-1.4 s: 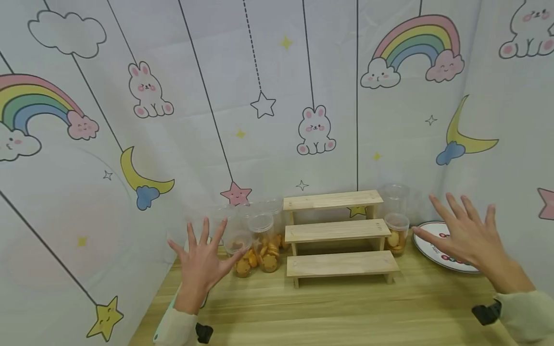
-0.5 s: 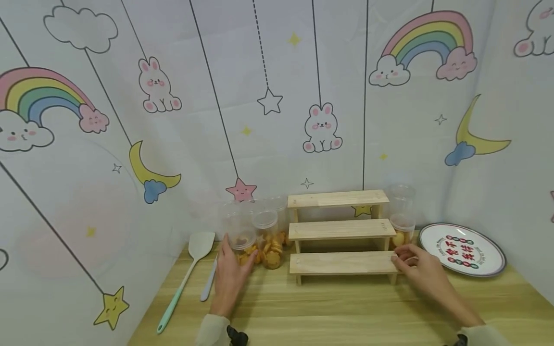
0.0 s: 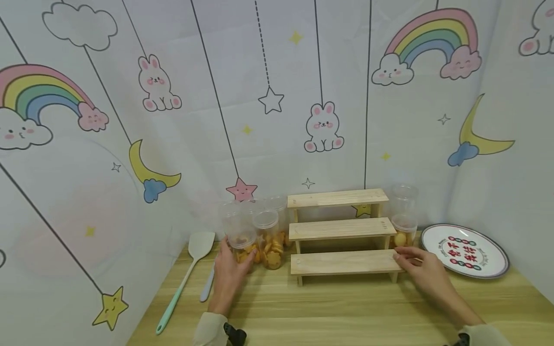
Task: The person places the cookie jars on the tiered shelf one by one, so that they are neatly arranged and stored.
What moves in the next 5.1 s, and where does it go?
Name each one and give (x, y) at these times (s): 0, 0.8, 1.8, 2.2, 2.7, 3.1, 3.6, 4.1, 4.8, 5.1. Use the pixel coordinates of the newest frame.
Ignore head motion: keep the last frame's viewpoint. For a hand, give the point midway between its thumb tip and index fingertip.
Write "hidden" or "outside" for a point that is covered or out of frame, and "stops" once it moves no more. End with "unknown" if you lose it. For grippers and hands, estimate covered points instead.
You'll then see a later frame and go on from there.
short clear jar of yellow cookies: (243, 249) (236, 227) (290, 196) (311, 189) (333, 186) (352, 185) (362, 183) stops
left hand: (238, 242) (232, 224) (281, 188) (302, 182) (324, 184) (343, 188) (351, 190) (349, 191) (324, 216) (274, 218)

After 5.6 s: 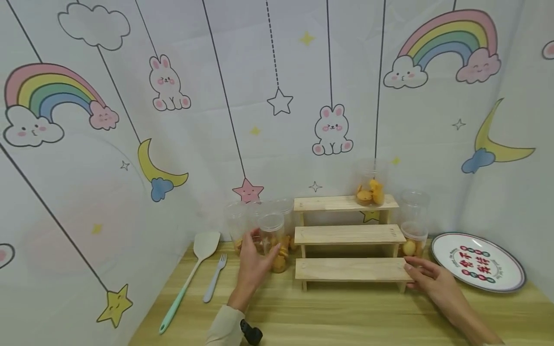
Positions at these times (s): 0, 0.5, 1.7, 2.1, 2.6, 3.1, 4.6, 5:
tall clear jar of flower cookies: (274, 243) (275, 242) (272, 223) (278, 209) (294, 191) (315, 184) (315, 179) (315, 179)
left hand: (266, 236) (273, 247) (272, 230) (277, 216) (292, 200) (309, 192) (308, 196) (305, 198)

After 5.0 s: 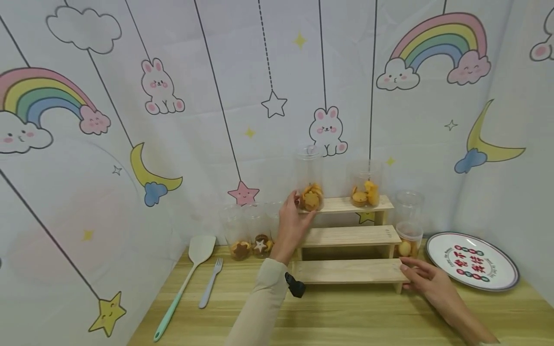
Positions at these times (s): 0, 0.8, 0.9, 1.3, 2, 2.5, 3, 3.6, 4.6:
clear jar with brown star cookie: (237, 235) (237, 235) (237, 235) (237, 235) (234, 233) (235, 232) (233, 232) (227, 219) (269, 211)
left hand: (301, 200) (261, 222) (250, 222) (224, 228) (229, 235) (231, 236) (233, 238) (227, 222) (272, 219)

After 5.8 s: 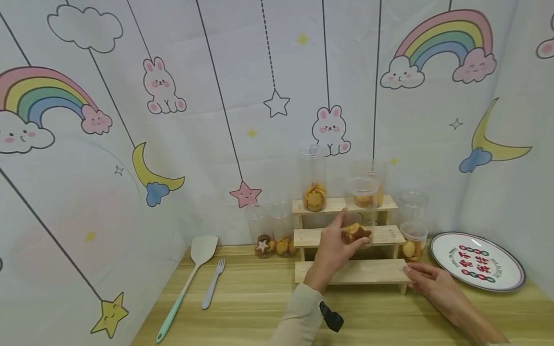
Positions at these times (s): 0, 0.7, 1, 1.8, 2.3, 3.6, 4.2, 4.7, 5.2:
clear jar with brown star cookie: (360, 212) (373, 210) stops
left hand: (351, 222) (366, 224) (365, 224) (365, 225) (355, 228) (250, 231) (256, 239) stops

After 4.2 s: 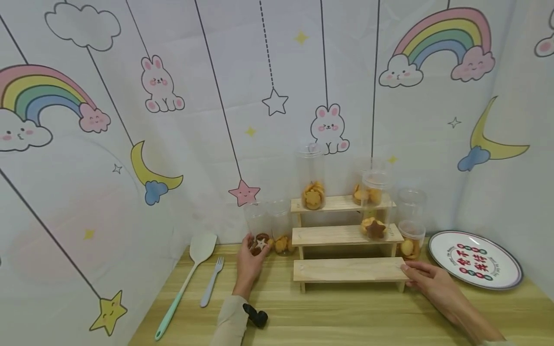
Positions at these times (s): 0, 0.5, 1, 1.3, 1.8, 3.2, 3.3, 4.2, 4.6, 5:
clear jar with white star cookie: (259, 230) (256, 229) (257, 230) (263, 226) (285, 215) (311, 210) (312, 210) (315, 207) stops
left hand: (255, 237) (255, 237) (256, 238) (261, 236) (283, 227) (307, 224) (307, 224) (289, 216) (271, 220) (277, 236)

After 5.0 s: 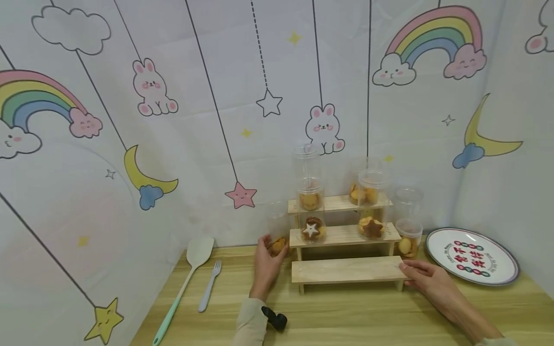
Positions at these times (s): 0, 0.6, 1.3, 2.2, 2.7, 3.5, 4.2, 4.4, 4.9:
clear jar of round golden cookies: (278, 230) (277, 229) (273, 238) (300, 250) (316, 249) stops
left hand: (274, 238) (275, 238) (271, 246) (296, 261) (309, 259) (307, 261) (291, 261) stops
right hand: (395, 261) (394, 261) (395, 261) (394, 261) (395, 262) (394, 261) (404, 253) (409, 243) (402, 236)

